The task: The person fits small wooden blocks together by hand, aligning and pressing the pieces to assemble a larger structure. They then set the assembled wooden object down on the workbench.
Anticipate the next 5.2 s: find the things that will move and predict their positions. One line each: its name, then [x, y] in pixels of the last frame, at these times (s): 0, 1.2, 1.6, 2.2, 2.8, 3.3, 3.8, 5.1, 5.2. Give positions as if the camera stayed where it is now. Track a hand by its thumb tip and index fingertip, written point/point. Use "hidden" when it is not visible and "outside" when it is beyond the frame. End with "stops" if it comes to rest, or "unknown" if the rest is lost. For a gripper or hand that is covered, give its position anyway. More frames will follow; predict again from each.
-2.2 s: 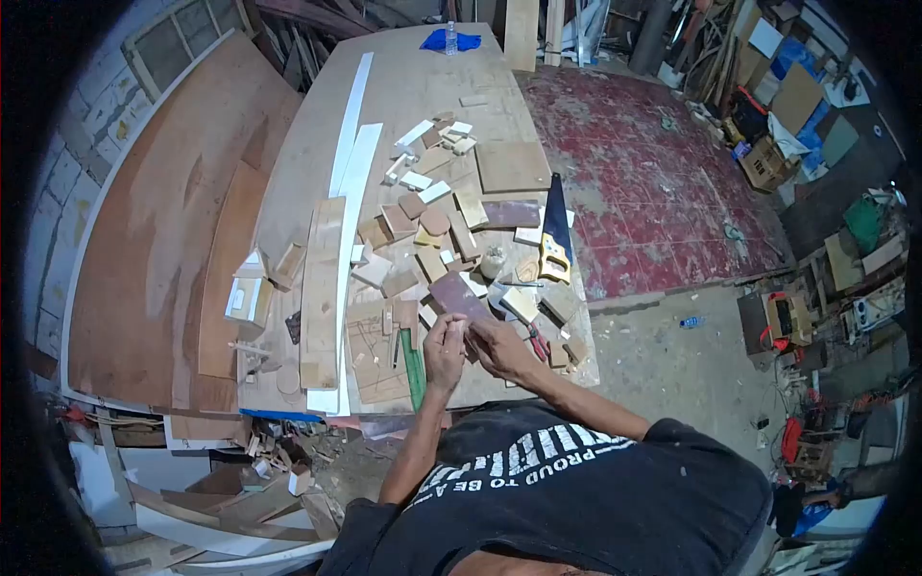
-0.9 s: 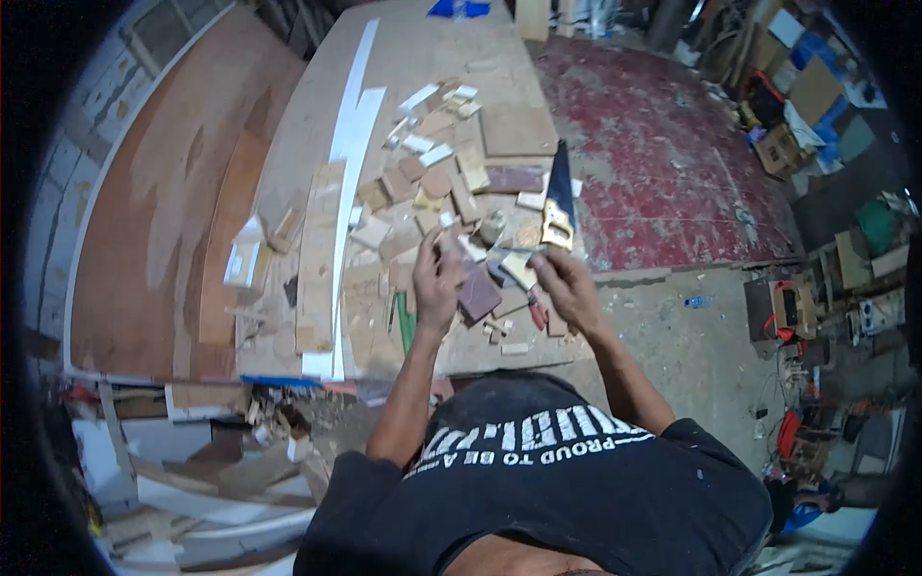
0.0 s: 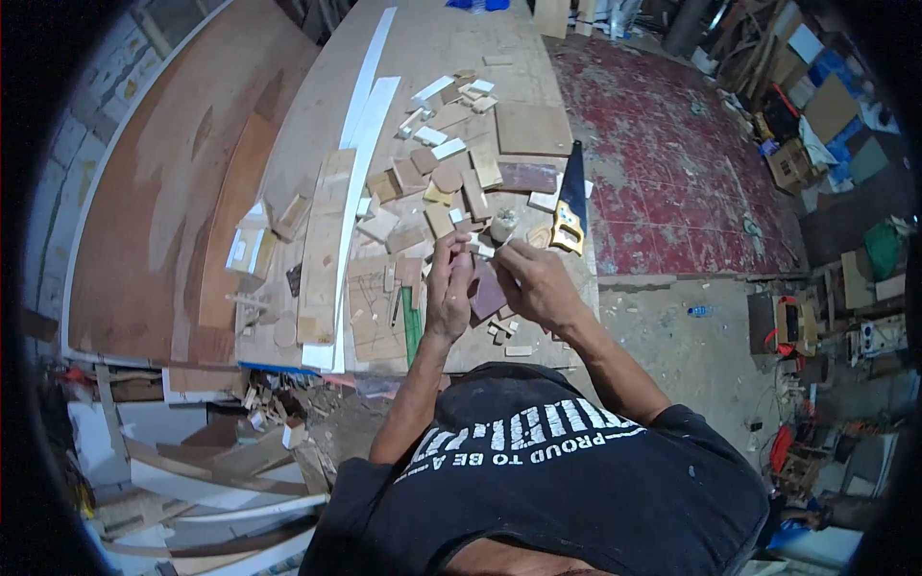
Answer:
small wooden block with hole: [461, 238] [469, 270] [442, 275] [437, 264] [461, 271] [468, 277] [457, 271] [465, 264] [462, 264]
thin wooden dowel: [486, 245] hidden hidden [463, 258] hidden hidden hidden hidden hidden
left hand: [461, 252]/[469, 241] [466, 264]/[479, 265] [463, 266]/[473, 261] [425, 250]/[445, 243] [457, 263]/[467, 257] [468, 269]/[476, 265] [459, 267]/[465, 266] [470, 255]/[476, 256] [463, 253]/[472, 255]
right hand: [500, 273]/[505, 266] [482, 295]/[484, 278] [500, 280]/[509, 283] [484, 265]/[483, 259] [475, 275]/[477, 287] [481, 279]/[478, 288] [467, 280]/[470, 282] [481, 267]/[485, 271] [478, 272]/[480, 277]

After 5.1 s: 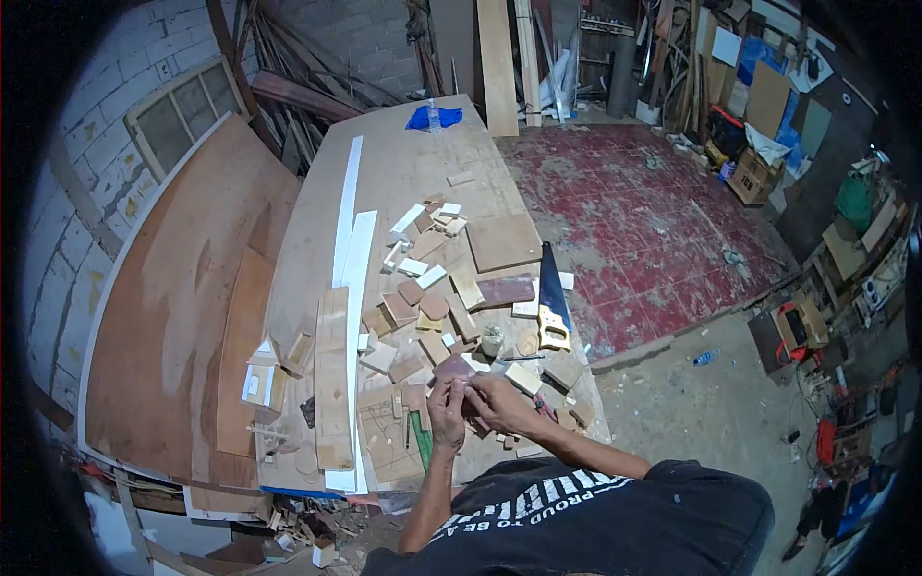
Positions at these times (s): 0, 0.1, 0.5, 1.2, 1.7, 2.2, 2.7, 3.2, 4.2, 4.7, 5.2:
small wooden block with hole: [457, 387] [453, 388] [455, 388] [466, 393] [423, 391] [428, 391] [413, 401] [430, 387] [363, 439] [383, 413] [401, 411]
thin wooden dowel: hidden hidden hidden hidden [462, 375] [440, 391] [445, 387] [451, 384] [502, 407] [519, 406] [404, 374]
left hand: [459, 379]/[465, 379] [452, 379]/[461, 379] [452, 381]/[458, 378] [465, 386]/[474, 386] [408, 377]/[420, 372] [418, 383]/[430, 380] [393, 395]/[406, 388] [437, 393]/[425, 370] [368, 433]/[353, 426] [398, 410]/[387, 408] [423, 407]/[410, 409]
right hand: [469, 388]/[475, 391] [469, 393]/[472, 396] [468, 395]/[475, 399] [476, 400]/[475, 391] [479, 383]/[473, 376] [455, 396]/[451, 392] [497, 376]/[496, 372] [459, 387]/[459, 385] [504, 415]/[513, 422] [526, 408]/[533, 418] [415, 373]/[414, 371]

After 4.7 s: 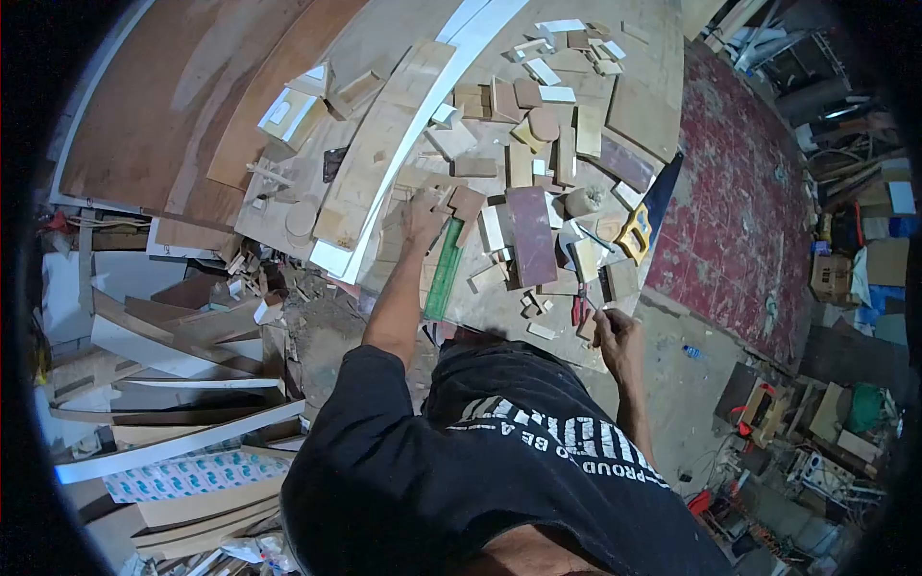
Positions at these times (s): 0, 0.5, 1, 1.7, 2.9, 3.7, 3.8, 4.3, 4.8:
small wooden block with hole: [421, 203] [469, 231] [488, 227] [491, 251] [482, 256] [502, 267] [507, 267] [401, 246] [443, 284]
narrow wooden block: [444, 197] [495, 220] [506, 224] [513, 234] [513, 247] [532, 269] [538, 267] [422, 251] [462, 288]
thin wooden dowel: [591, 304] [507, 193] [515, 218] hidden hidden hidden hidden hidden [465, 280]
left hand: [439, 209]/[428, 199] [498, 241]/[481, 234] [515, 244]/[515, 221] [495, 253]/[485, 241] [503, 257]/[495, 245] [503, 271]/[505, 249] [510, 274]/[512, 252] [415, 245]/[414, 240] [463, 289]/[462, 272]
right hand: [597, 313]/[594, 325] [524, 203]/[519, 196] [531, 232]/[531, 233] [524, 256]/[533, 267] [519, 254]/[527, 271] [536, 275]/[528, 291] [540, 279]/[539, 282] [540, 281]/[536, 298] [478, 290]/[481, 288]

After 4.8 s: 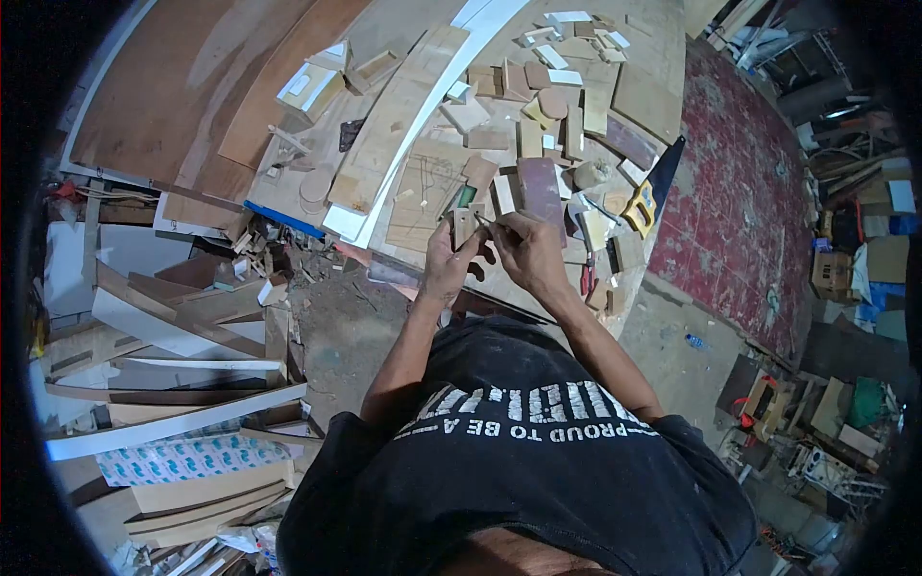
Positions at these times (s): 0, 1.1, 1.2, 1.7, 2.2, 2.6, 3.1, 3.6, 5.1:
small wooden block with hole: [462, 228] [387, 229] [425, 247] [510, 261] [518, 233] [496, 261] [379, 277] [473, 255] [359, 315]
narrow wooden block: [481, 230] [401, 232] [440, 249] [523, 247] [534, 234] [509, 265] [395, 288] [484, 255] [368, 311]
thin wooden dowel: [484, 222] [509, 271] [510, 262] hidden hidden hidden hidden hidden hidden
flat brown wooden piece: hidden [616, 301] [616, 301] [616, 301] [616, 301] [616, 301] [616, 301] [615, 302] [431, 165]
left hand: [482, 231]/[481, 217] [405, 232]/[392, 218] [447, 251]/[432, 231] [507, 250]/[515, 237] [526, 234]/[520, 211] [503, 268]/[504, 253] [392, 275]/[382, 264] [479, 243]/[470, 231] [357, 305]/[353, 298]
right hand: [497, 231]/[500, 230] [519, 274]/[520, 276] [517, 266]/[518, 267] [522, 262]/[521, 226] [534, 252]/[545, 217] [509, 278]/[519, 248] [593, 255]/[611, 244] [616, 310]/[634, 295] [430, 176]/[437, 146]

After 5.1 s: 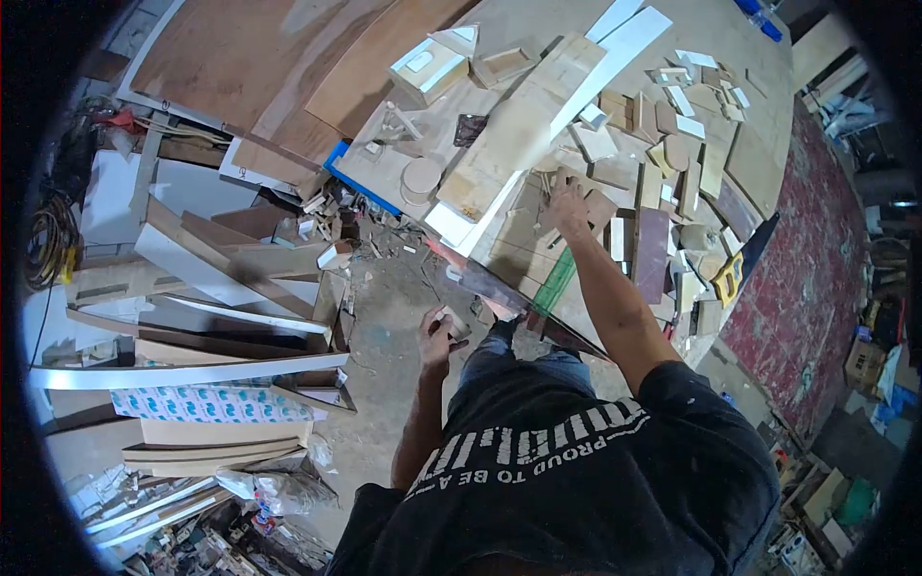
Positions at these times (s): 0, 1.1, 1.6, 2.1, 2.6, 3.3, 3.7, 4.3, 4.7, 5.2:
small wooden block with hole: [448, 325] [608, 295] [559, 302] [550, 281] [535, 296] [540, 301] [449, 373] [315, 485] [389, 400] [576, 379]
narrow wooden block: [458, 324] [611, 309] [567, 314] [559, 296] [544, 312] [551, 318] [469, 379] [327, 481] [413, 411] [592, 378]
rectangular pale wooden block: [601, 286] [601, 286] [601, 286] [601, 286] [601, 286] [601, 286] [597, 278] [559, 317] [486, 400] [609, 375]
left hand: [449, 317]/[445, 306] [617, 298]/[615, 279] [571, 300]/[555, 284] [567, 286]/[549, 266] [551, 302]/[537, 282] [557, 310]/[544, 291] [461, 370]/[453, 366] [315, 479]/[301, 475] [405, 409]/[380, 382] [594, 394]/[589, 351]
right hand: [548, 199]/[561, 169] [685, 330]/[695, 318] [678, 300]/[692, 286] [674, 318]/[695, 303] [643, 345]/[680, 338] [621, 310]/[623, 290] [596, 288]/[590, 273] [558, 320]/[562, 289] [497, 421]/[481, 370] [607, 402]/[615, 354]

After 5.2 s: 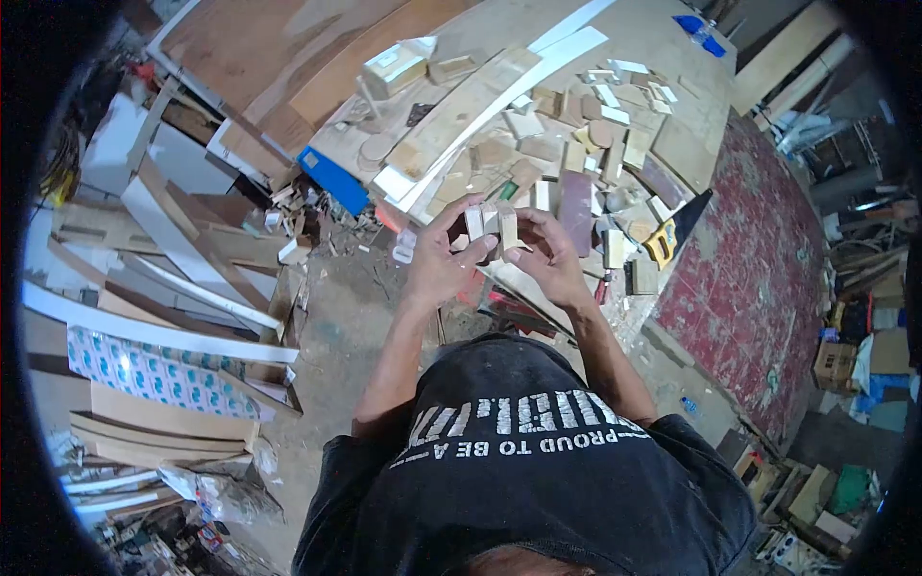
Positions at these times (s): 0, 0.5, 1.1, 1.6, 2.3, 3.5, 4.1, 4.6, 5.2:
small wooden block with hole: [474, 225] [546, 198] [525, 192] [473, 215] [448, 240] [472, 123] [511, 121] [506, 108] [486, 117]
narrow wooden block: [490, 225] [559, 201] [532, 199] [481, 223] [458, 252] [482, 129] [520, 128] [514, 114] [497, 119]
rectangular pale wooden block: [509, 230] [568, 210] [543, 205] [489, 226] [466, 250] [496, 129] [535, 127] [527, 117] [511, 124]
left hand: [494, 243]/[483, 197] [561, 218]/[559, 178] [535, 199]/[547, 184] [483, 224]/[484, 205] [466, 244]/[451, 230] [478, 141]/[481, 112] [509, 137]/[521, 107] [518, 129]/[517, 96] [490, 134]/[504, 106]
right hand: [510, 255]/[513, 213] [565, 233]/[572, 202] [540, 228]/[557, 203] [580, 317]/[588, 308] [535, 240]/[536, 229] [488, 147]/[503, 128] [523, 148]/[541, 130] [518, 150]/[534, 124] [499, 149]/[519, 125]

